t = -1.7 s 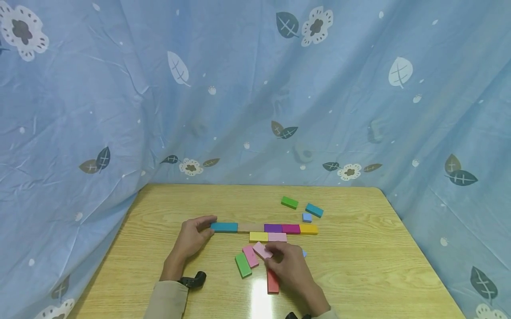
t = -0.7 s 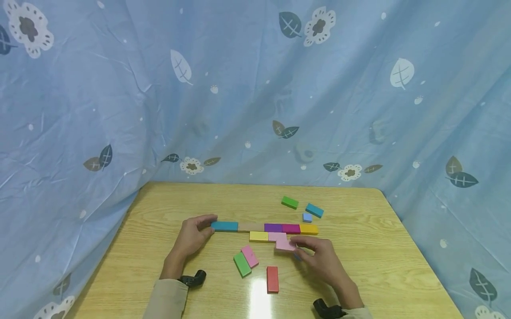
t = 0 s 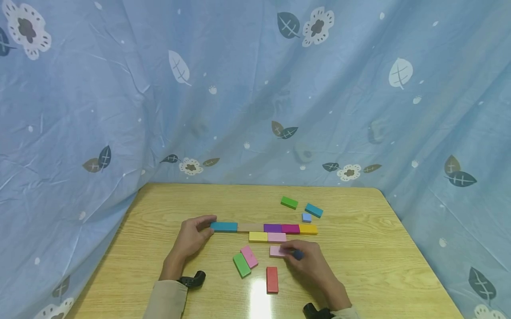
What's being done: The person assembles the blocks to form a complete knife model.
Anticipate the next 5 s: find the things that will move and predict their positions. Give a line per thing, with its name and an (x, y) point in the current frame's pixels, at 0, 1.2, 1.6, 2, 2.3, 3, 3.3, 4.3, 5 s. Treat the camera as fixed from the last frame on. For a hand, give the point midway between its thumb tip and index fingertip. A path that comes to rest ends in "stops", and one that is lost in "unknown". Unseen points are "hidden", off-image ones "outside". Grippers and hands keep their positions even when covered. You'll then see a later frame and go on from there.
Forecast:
darker pink rectangular block: (249, 258) (249, 258) (249, 258) (249, 258) (249, 256) (249, 254) (256, 242) (258, 246) (258, 246)
right hand: (284, 254) (281, 250) (268, 257) (252, 262) (254, 259) (255, 257) (261, 245) stops

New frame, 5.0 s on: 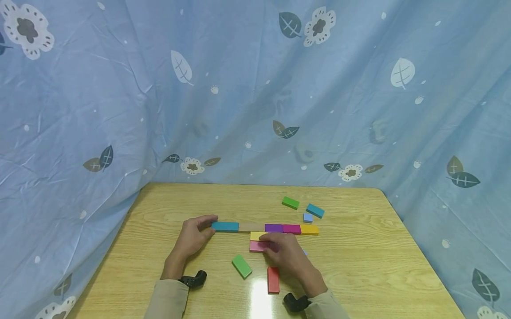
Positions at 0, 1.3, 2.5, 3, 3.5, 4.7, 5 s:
green rectangular block: (242, 266) (242, 266) (241, 266) (247, 259) (259, 258) stops
right hand: (263, 248) (262, 268) (242, 275) (254, 262) (265, 260) stops

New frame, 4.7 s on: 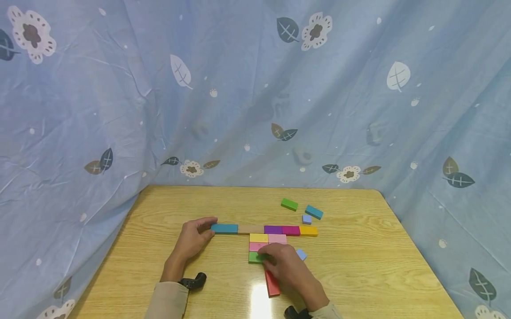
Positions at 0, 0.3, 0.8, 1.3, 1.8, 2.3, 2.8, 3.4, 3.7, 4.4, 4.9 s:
red rectangular block: (272, 284) (272, 284) (272, 284) (272, 284) (274, 284) (282, 284) (283, 282) (288, 280) (290, 265) (279, 258) (279, 258)
left hand: (216, 227) (216, 227) (224, 227) (256, 248) (259, 258) stops
right hand: (262, 261) (262, 261) (267, 258) (277, 262) (272, 274) (282, 278) (282, 278) (293, 281) (297, 266) (286, 259) (284, 260)

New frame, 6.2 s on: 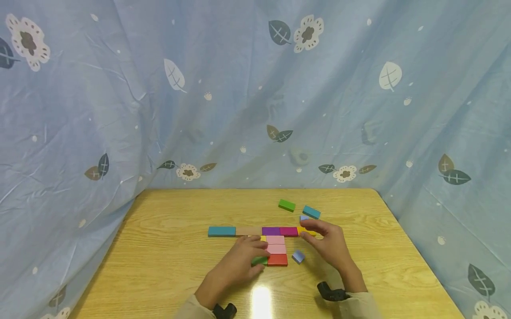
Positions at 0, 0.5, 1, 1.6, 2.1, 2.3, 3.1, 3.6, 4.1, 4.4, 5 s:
short teal rectangular block: (311, 212) (311, 212) (311, 212) (311, 212) (312, 213) (313, 212) (315, 221) (303, 236) (297, 239) stops
right hand: (302, 230) (322, 213) (324, 209) (320, 213) (321, 213) (322, 212) (325, 221) (311, 234) (305, 238) (303, 239) (300, 240)

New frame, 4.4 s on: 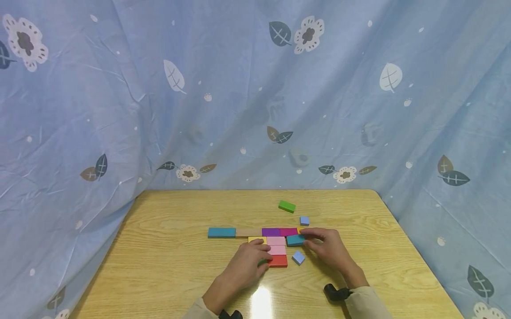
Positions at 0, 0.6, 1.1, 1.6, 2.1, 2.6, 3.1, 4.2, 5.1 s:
green rectangular block: (287, 206) (287, 206) (287, 206) (287, 206) (287, 206) (287, 206) (287, 206) (297, 231) (297, 246)
right hand: (304, 240) (300, 241) (300, 242) (303, 222) (303, 202) (296, 205) (294, 206) (306, 231) (305, 244)

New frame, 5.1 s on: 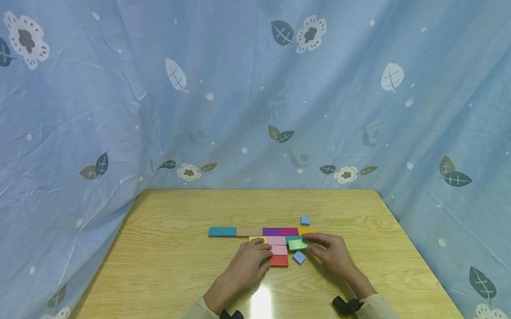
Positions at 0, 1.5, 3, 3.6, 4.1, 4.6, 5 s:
right hand: (306, 244) (303, 249) (315, 221) (314, 214) (309, 218) stops

